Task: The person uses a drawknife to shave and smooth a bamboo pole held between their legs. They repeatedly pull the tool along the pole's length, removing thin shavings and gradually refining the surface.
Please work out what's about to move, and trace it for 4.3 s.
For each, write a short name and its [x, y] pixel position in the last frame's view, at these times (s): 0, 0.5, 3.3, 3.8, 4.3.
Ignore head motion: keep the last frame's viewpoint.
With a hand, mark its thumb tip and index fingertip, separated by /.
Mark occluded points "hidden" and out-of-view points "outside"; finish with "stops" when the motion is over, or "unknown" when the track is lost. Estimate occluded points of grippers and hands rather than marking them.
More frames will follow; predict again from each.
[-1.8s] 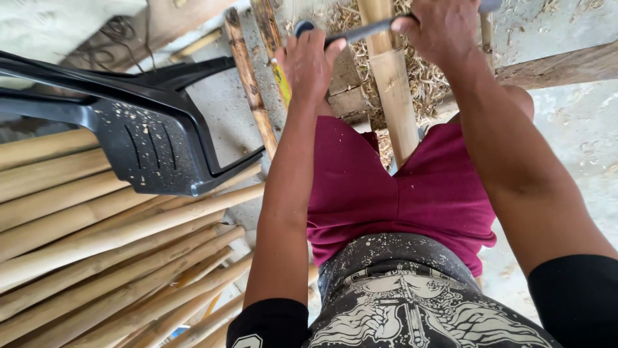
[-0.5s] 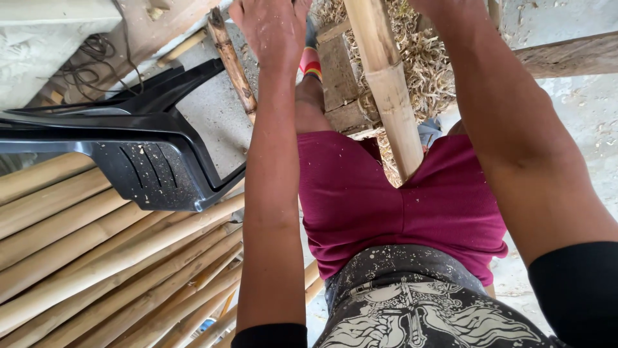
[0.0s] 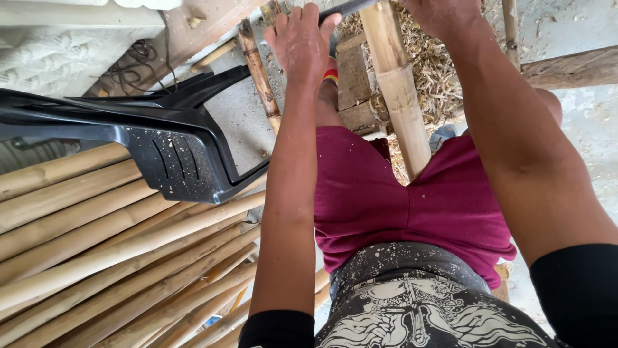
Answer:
long metal knife with dark handle: [351, 6] [370, 49] hidden [398, 42] [378, 34]
left hand: [338, 16]/[315, 16] [348, 62]/[329, 67] unknown

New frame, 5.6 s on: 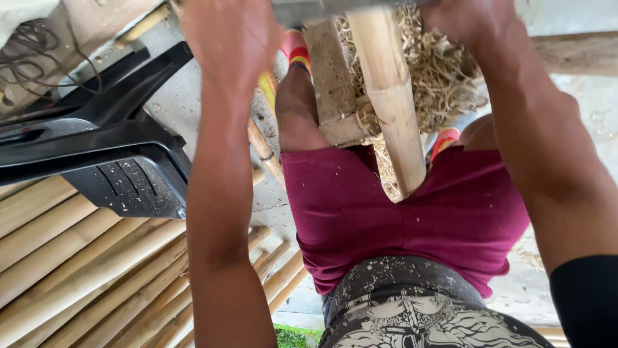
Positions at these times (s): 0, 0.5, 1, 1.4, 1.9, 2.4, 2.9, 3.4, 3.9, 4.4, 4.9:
long metal knife with dark handle: [346, 7] outside outside outside [371, 17] outside outside outside outside [449, 54] [432, 53]

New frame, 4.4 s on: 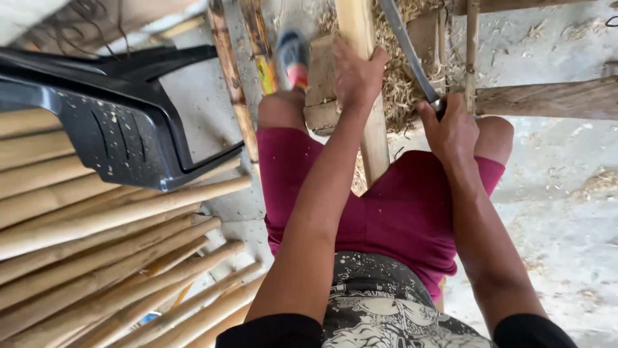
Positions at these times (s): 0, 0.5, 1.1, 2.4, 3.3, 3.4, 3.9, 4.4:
long metal knife with dark handle: [408, 48] [395, 48] [412, 55] [425, 106] [389, 130] [388, 126] [405, 124] [403, 120]
left hand: [383, 47]/[330, 39] [380, 49]/[326, 33] [351, 60]/[337, 45] [375, 121]/[336, 108] [369, 119]/[337, 103] [368, 115]/[338, 99] [366, 115]/[337, 99] [365, 111]/[336, 96]
right hand: [419, 105]/[443, 106] [412, 99]/[440, 100] [421, 95]/[447, 90] [474, 167]/[495, 156] [429, 187]/[443, 175] [426, 182]/[440, 172] [444, 178]/[458, 173] [446, 178]/[460, 176]

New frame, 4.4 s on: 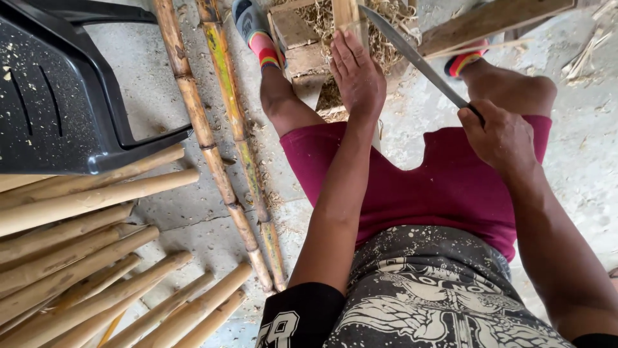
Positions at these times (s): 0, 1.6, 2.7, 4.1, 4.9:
long metal knife with dark handle: [417, 60] [424, 62] outside outside [405, 41]
left hand: [369, 57]/[344, 33] [406, 49]/[411, 25] unknown
right hand: [462, 115]/[470, 115] [469, 97]/[480, 96] [443, 23]/[454, 34] [470, 1]/[474, 16] [461, 62]/[475, 68]

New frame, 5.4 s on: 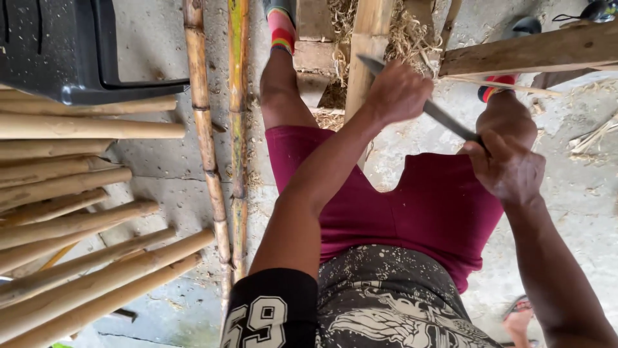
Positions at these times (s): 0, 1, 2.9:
long metal knife with dark handle: [425, 105] [425, 101] [363, 58]
left hand: [420, 82]/[413, 91] [422, 83]/[420, 79] [312, 74]/[302, 65]
right hand: [472, 137]/[483, 143] [471, 141]/[490, 144] [435, 9]/[443, 41]

